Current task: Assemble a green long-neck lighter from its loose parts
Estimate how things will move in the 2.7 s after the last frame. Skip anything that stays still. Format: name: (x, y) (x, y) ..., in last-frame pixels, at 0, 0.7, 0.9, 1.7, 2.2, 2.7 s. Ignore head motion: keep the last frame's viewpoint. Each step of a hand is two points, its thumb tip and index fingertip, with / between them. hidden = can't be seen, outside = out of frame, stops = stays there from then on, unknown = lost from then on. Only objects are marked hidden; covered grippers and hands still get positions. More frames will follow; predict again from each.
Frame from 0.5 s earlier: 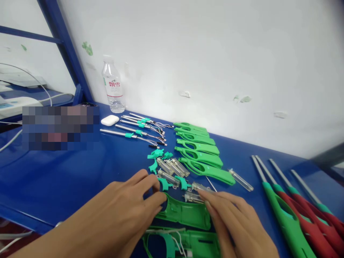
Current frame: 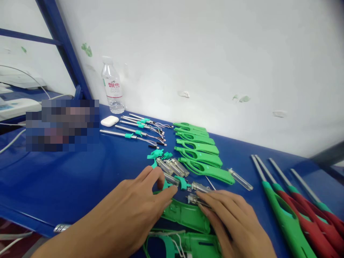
left hand: (152, 201)/(174, 200) (159, 181)/(158, 189) (155, 178)/(159, 184) (142, 175)/(156, 181) (146, 181)/(157, 188) (140, 183)/(152, 189)
right hand: (206, 212)/(196, 196) (213, 211)/(201, 197) (214, 213)/(201, 197) (212, 213)/(203, 196) (214, 214)/(204, 197) (214, 215)/(203, 199)

